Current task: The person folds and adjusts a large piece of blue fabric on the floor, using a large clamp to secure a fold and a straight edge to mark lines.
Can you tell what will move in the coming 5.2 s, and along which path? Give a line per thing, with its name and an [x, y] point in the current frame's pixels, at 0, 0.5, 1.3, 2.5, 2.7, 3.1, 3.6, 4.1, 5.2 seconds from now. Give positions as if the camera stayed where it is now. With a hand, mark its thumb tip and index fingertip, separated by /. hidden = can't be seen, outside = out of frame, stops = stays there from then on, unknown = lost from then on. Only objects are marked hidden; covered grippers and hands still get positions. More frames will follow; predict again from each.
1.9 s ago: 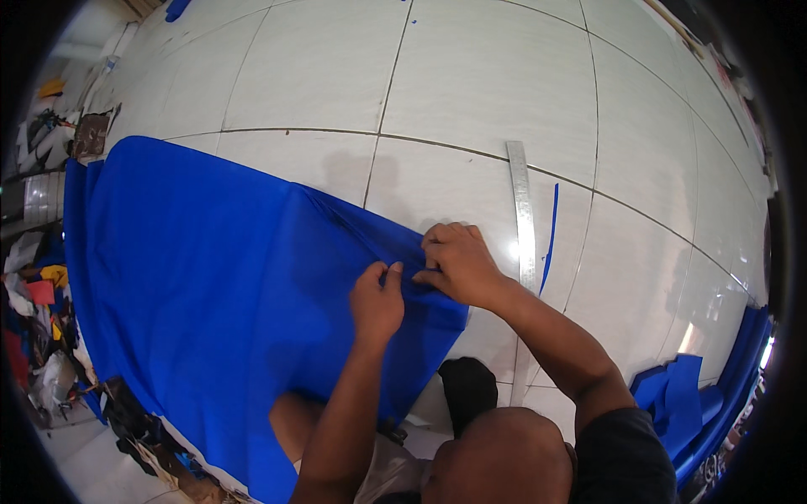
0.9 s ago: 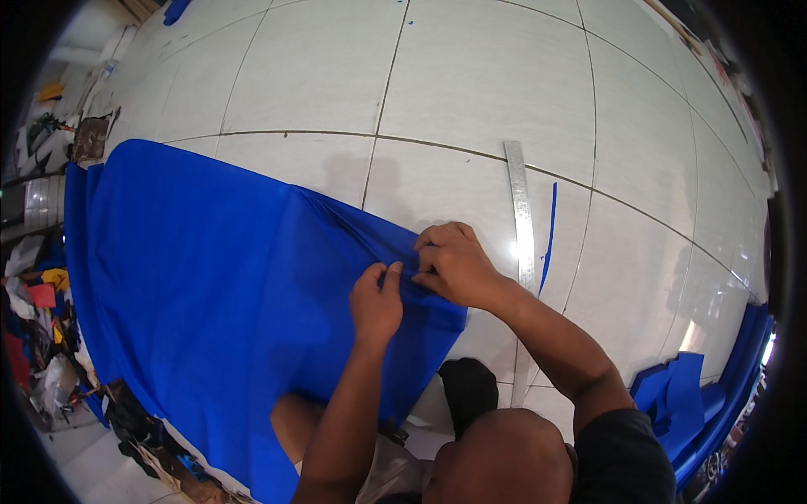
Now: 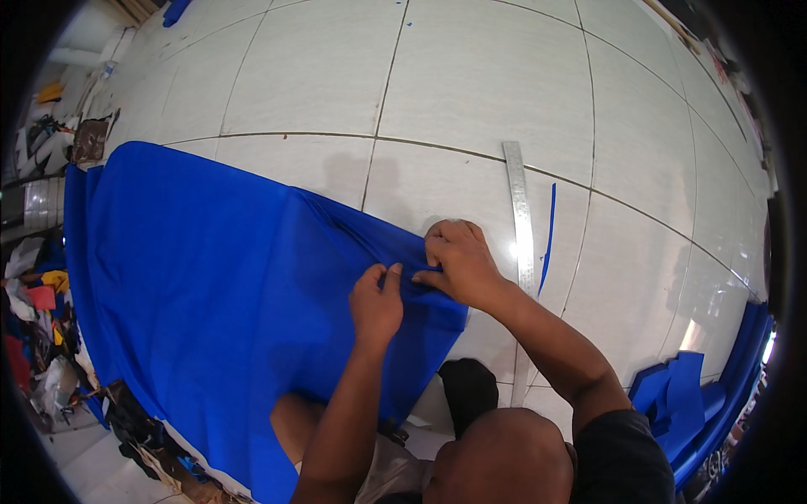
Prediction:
left hand: [396, 266]/[390, 278] [397, 263]/[394, 279] [383, 271]/[362, 250] [378, 272]/[358, 253] [380, 271]/[361, 252] [378, 272]/[359, 254] stops
right hand: [424, 276]/[433, 267] [428, 267]/[438, 261] [412, 293]/[425, 286] [412, 291]/[419, 287] [421, 267]/[426, 267] [416, 283]/[420, 278] [413, 285]/[419, 279] [409, 288]/[412, 282] [405, 286]/[410, 276]

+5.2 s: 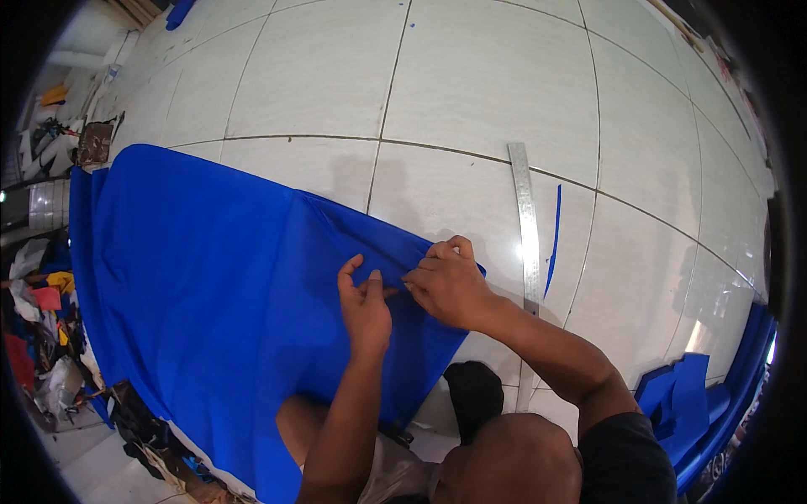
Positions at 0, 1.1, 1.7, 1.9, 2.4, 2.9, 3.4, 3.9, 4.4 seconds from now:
large blue fabric sheet: [246, 301] [244, 301] [245, 302] [246, 302] [246, 301] [246, 301] [246, 300] [244, 302] [268, 378]
left hand: [379, 274]/[364, 259] [376, 272]/[370, 269] [378, 270]/[374, 269] [378, 272]/[373, 271] [378, 271]/[378, 274] [377, 271]/[378, 275] [380, 268]/[382, 274] [374, 269]/[379, 277] [360, 288]/[366, 278]
right hand: [410, 289]/[415, 280] [412, 287]/[412, 277] [420, 269]/[434, 268] [422, 255]/[431, 249] [409, 286]/[410, 282] [408, 283]/[406, 278] [412, 272]/[419, 274] [411, 279]/[423, 275] [406, 370]/[411, 359]

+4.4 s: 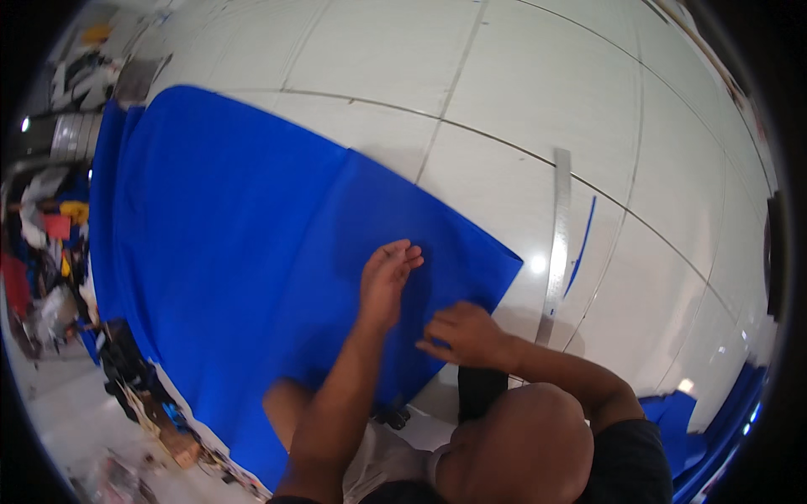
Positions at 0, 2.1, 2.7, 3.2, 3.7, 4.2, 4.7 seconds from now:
large blue fabric sheet: [271, 252] [271, 252] [271, 252] [258, 344] [219, 388] [154, 443] [242, 341]
large metal clamp: [395, 416] [424, 440] [255, 296] [275, 294] [207, 297] [170, 378] [409, 346]
left hand: [398, 252]/[404, 244] [255, 401]/[245, 394] [258, 401]/[247, 392] [255, 405]/[245, 395] [222, 435]/[211, 430] [215, 502]/[199, 500] [335, 459]/[328, 455]
right hand: [427, 342]/[433, 331] [457, 428]/[465, 413] [247, 285]/[256, 270] [272, 286]/[278, 266] [218, 295]/[208, 267] [190, 354]/[147, 365] [439, 311]/[418, 308]

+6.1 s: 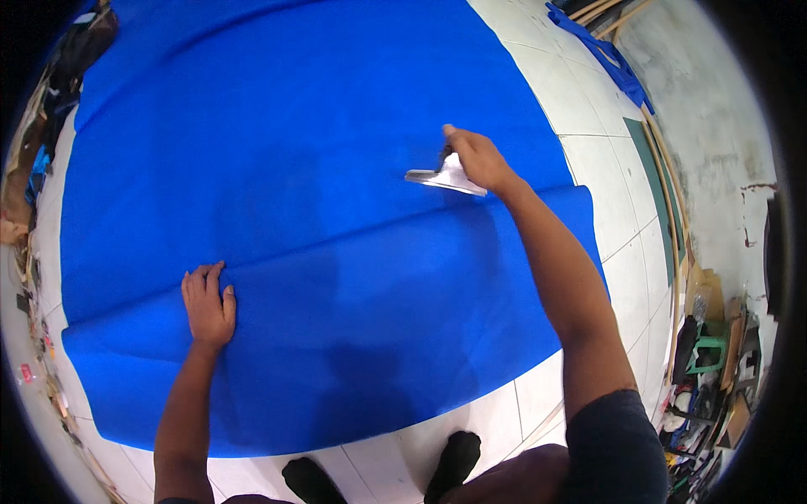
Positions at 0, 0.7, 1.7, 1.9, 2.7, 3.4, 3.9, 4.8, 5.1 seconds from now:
large blue fabric sheet: [322, 220] [312, 223] [256, 388] [315, 298] [356, 228] [356, 228] [356, 228] [344, 227] [358, 229]
large metal clamp: [448, 178] [428, 219] [665, 305] [543, 357] [480, 382] [563, 388] [441, 195] [461, 219] [664, 172]
right hand: [448, 131]/[445, 147] [438, 200]/[449, 190] [682, 298]/[703, 292] [580, 339]/[591, 337] [489, 393]/[484, 392] [585, 393]/[581, 382] [442, 137]/[443, 166] [495, 235]/[489, 210] [673, 203]/[688, 176]

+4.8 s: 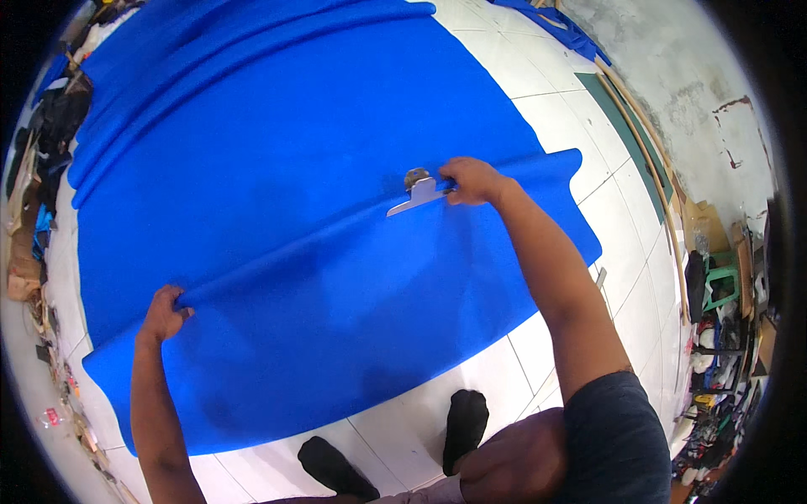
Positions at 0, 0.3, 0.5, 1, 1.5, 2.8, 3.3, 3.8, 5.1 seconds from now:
large blue fabric sheet: [315, 214] [301, 190] [268, 169] [335, 217] [314, 201] [314, 201] [314, 201] [319, 208] [288, 193]
large metal clamp: [420, 193] [548, 80] [597, 191] [493, 342] [494, 344] [387, 192] [386, 215] [408, 200] [462, 350]
left hand: [185, 313]/[180, 292] [56, 319]/[44, 297] [73, 424]/[55, 402] [270, 435]/[268, 424] [244, 332]/[234, 300] [259, 293]/[242, 266] [258, 296]/[240, 269] [198, 315]/[188, 298] [271, 423]/[267, 406]
right hand: [453, 199]/[444, 179] [576, 106]/[581, 78] [615, 181]/[633, 164] [513, 320]/[509, 308] [500, 345]/[495, 354] [367, 151]/[380, 164] [368, 192]/[378, 188] [432, 210]/[428, 188] [486, 326]/[479, 313]

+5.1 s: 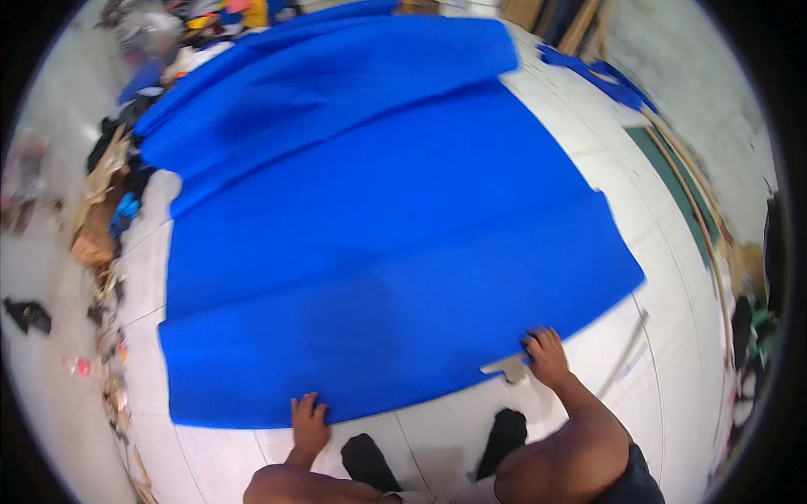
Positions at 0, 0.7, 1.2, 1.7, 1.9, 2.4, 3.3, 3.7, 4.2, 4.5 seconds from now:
large blue fabric sheet: [372, 233] [410, 224] [410, 224] [410, 224] [410, 224] [410, 224] [535, 175] [547, 172] stops
large metal clamp: [508, 368] [504, 364] [603, 369] [594, 352] [574, 352] [564, 334] stops
left hand: [324, 422]/[325, 405] [316, 421]/[320, 393] [314, 365]/[318, 336] [302, 356]/[300, 333] [321, 362]/[316, 338] [422, 358]/[408, 312] [377, 242]/[357, 233] [608, 263]/[599, 258] [608, 252]/[599, 254] [605, 250]/[590, 238]
right hand: [532, 354]/[526, 340] [507, 372]/[500, 383] [608, 374]/[599, 379] [583, 375]/[574, 381] [557, 385]/[547, 389] [575, 371]/[575, 364] [619, 275]/[621, 280] [616, 276]/[622, 270] [637, 254]/[637, 252] [612, 261]/[616, 258]

